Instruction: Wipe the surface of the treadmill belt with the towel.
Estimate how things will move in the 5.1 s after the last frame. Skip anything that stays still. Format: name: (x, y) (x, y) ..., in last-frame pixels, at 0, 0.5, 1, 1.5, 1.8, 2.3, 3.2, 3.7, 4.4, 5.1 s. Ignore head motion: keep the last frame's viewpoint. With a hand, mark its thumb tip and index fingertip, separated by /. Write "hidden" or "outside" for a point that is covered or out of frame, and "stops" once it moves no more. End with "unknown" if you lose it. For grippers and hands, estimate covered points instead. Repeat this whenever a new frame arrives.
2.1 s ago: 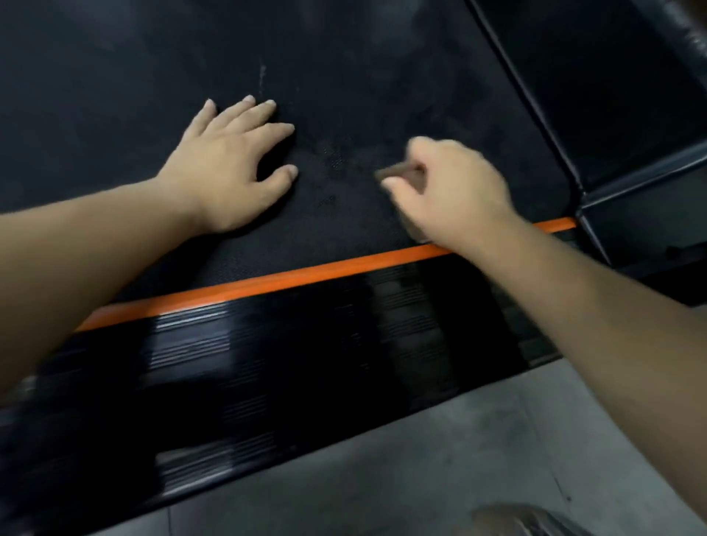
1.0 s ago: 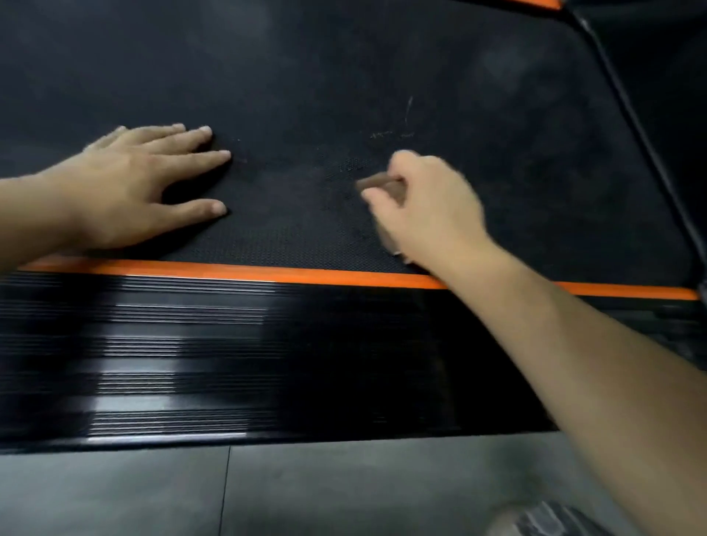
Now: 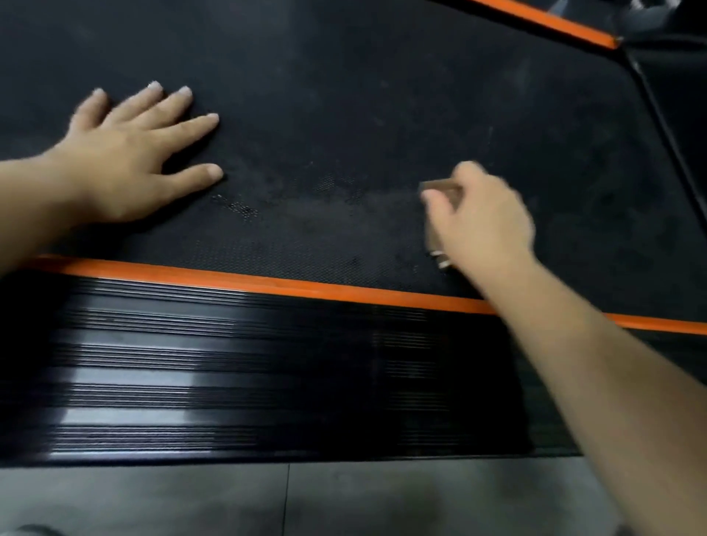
folded brown towel: (442, 212) (390, 212) (380, 223) (279, 193) (29, 177) (79, 164) outside outside outside outside
left hand: (219, 165)/(213, 115) (210, 164)/(210, 113) (208, 162)/(211, 114) (4, 142)/(35, 90) outside outside outside outside outside outside
right hand: (434, 188)/(454, 191) (377, 190)/(402, 193) (365, 201)/(393, 209) (260, 159)/(285, 171) (10, 153)/(35, 151) (67, 139)/(90, 145) outside outside outside outside

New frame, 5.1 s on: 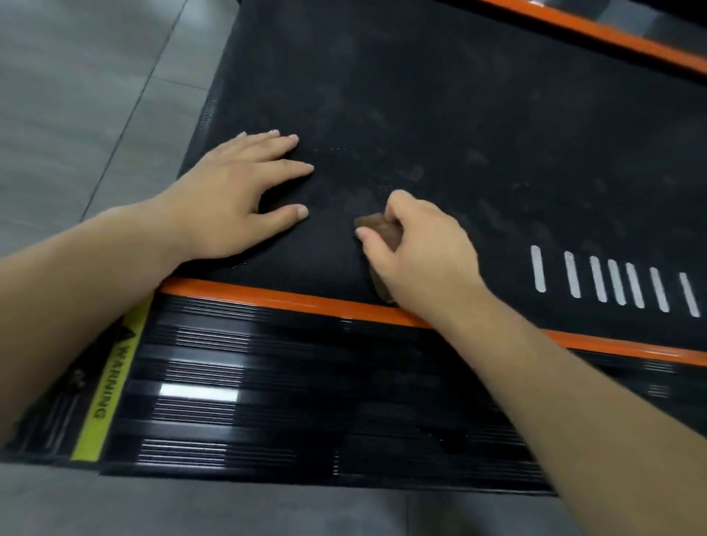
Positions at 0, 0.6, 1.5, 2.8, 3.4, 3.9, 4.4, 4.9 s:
folded brown towel: (382, 245) (383, 203) (227, 193) (193, 183) outside outside outside outside
left hand: (305, 209)/(310, 165) (258, 190)/(269, 150) (191, 127)/(215, 127) outside outside outside outside outside
right hand: (359, 232)/(389, 237) (365, 184)/(394, 190) (197, 197)/(218, 182) (165, 185)/(178, 154) outside outside outside outside

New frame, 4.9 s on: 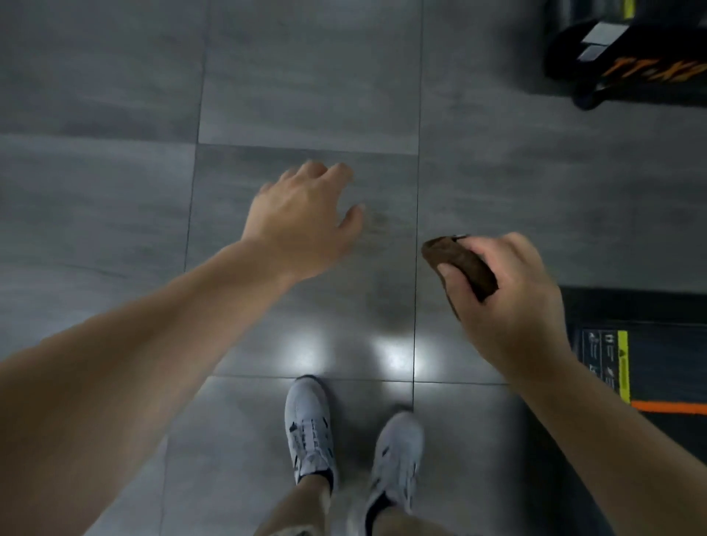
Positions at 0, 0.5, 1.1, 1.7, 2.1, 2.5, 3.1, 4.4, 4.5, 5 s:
folded brown towel: (460, 266) (566, 45) outside outside outside outside outside outside outside outside
left hand: (359, 202)/(347, 173) (478, 3)/outside outside outside outside outside outside outside outside outside
right hand: (448, 265)/(459, 247) (559, 40)/(566, 36) outside outside outside outside outside outside outside outside

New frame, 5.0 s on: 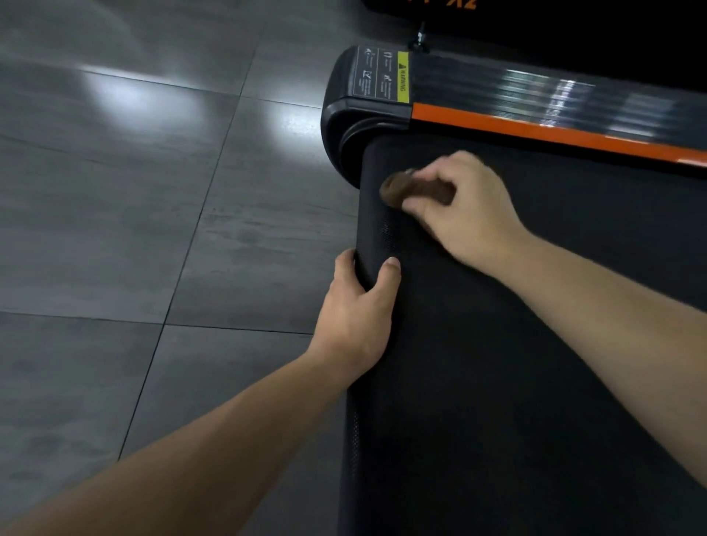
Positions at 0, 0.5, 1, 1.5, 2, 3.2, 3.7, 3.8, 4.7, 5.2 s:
folded brown towel: (414, 190) (434, 252) (436, 301) (382, 205) (344, 177) (352, 228) (368, 366) (372, 452) (436, 522) (446, 481)
left hand: (391, 254)/(371, 245) (388, 267)/(358, 252) (381, 352)/(351, 316) (369, 358)/(355, 322) (396, 342)/(369, 323) (351, 370)/(355, 344) (321, 386)/(364, 373) (308, 386)/(360, 374) (343, 393)/(381, 390) (354, 407)/(362, 382)
right hand: (406, 202)/(409, 182) (424, 270)/(424, 253) (423, 312)/(439, 297) (367, 219)/(367, 194) (342, 181)/(350, 158) (333, 239)/(339, 212) (347, 379)/(346, 345) (373, 490)/(358, 434) outside/(437, 484) (423, 514)/(438, 461)

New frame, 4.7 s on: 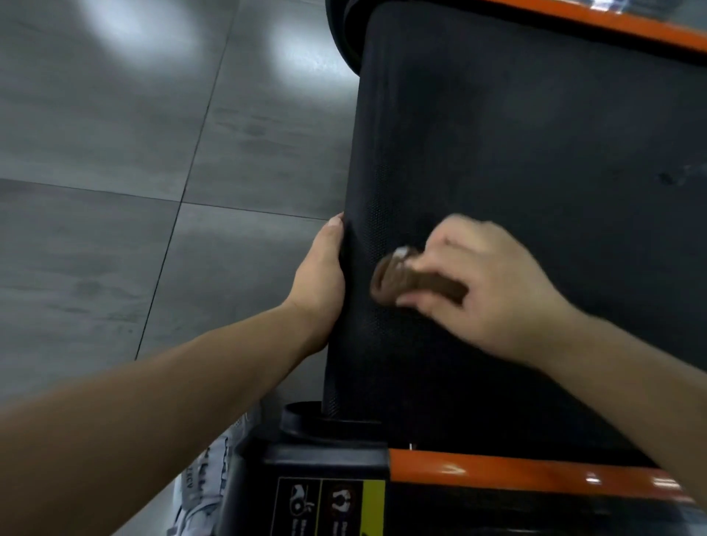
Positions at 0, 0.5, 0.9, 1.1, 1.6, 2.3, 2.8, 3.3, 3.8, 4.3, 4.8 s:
folded brown towel: (409, 281) (418, 254) (389, 242) (395, 287) (465, 129) (449, 32) (504, 27) (506, 57) (476, 111) (502, 140) (527, 179)
left hand: (341, 220)/(373, 226) (349, 216)/(358, 224) (348, 218)/(368, 236) (359, 193)/(365, 209) (420, 129)/(410, 87) (447, 138)/(415, 82) (446, 141)/(416, 84) (448, 138)/(416, 86) (436, 130)/(414, 88) (433, 122)/(413, 91) (437, 132)/(415, 93)
right hand: (401, 288)/(412, 264) (398, 269)/(414, 249) (371, 259)/(382, 235) (383, 310)/(387, 278) (453, 136)/(453, 119) (438, 41)/(448, 35) (494, 22)/(511, 35) (498, 57)/(511, 62) (468, 123)/(476, 119) (501, 132)/(517, 149) (519, 176)/(531, 191)

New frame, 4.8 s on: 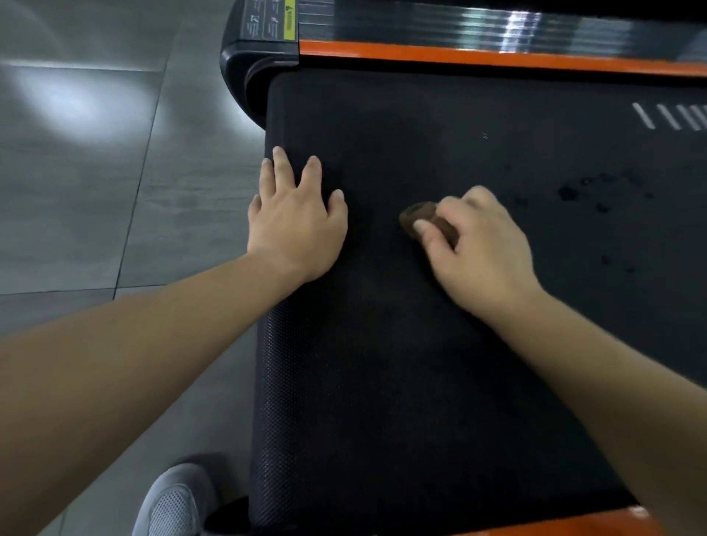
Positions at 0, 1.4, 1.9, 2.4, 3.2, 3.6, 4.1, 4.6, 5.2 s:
folded brown towel: (426, 223) (436, 258) (485, 142) (452, 115) (450, 69) (503, 77) (466, 133) (485, 234) (553, 271)
left hand: (335, 191)/(311, 157) (381, 194)/(362, 158) (388, 194)/(369, 157) (411, 206)/(387, 158) (418, 206)/(393, 156) (419, 207)/(394, 155) (420, 208)/(395, 158) (409, 207)/(392, 168) (448, 298)/(432, 243)
right hand: (416, 222)/(435, 233) (434, 269)/(442, 264) (477, 141)/(491, 142) (441, 120)/(453, 116) (441, 70)/(453, 72) (496, 82)/(508, 84) (452, 139)/(468, 139) (475, 240)/(485, 243) (550, 264)/(552, 266)

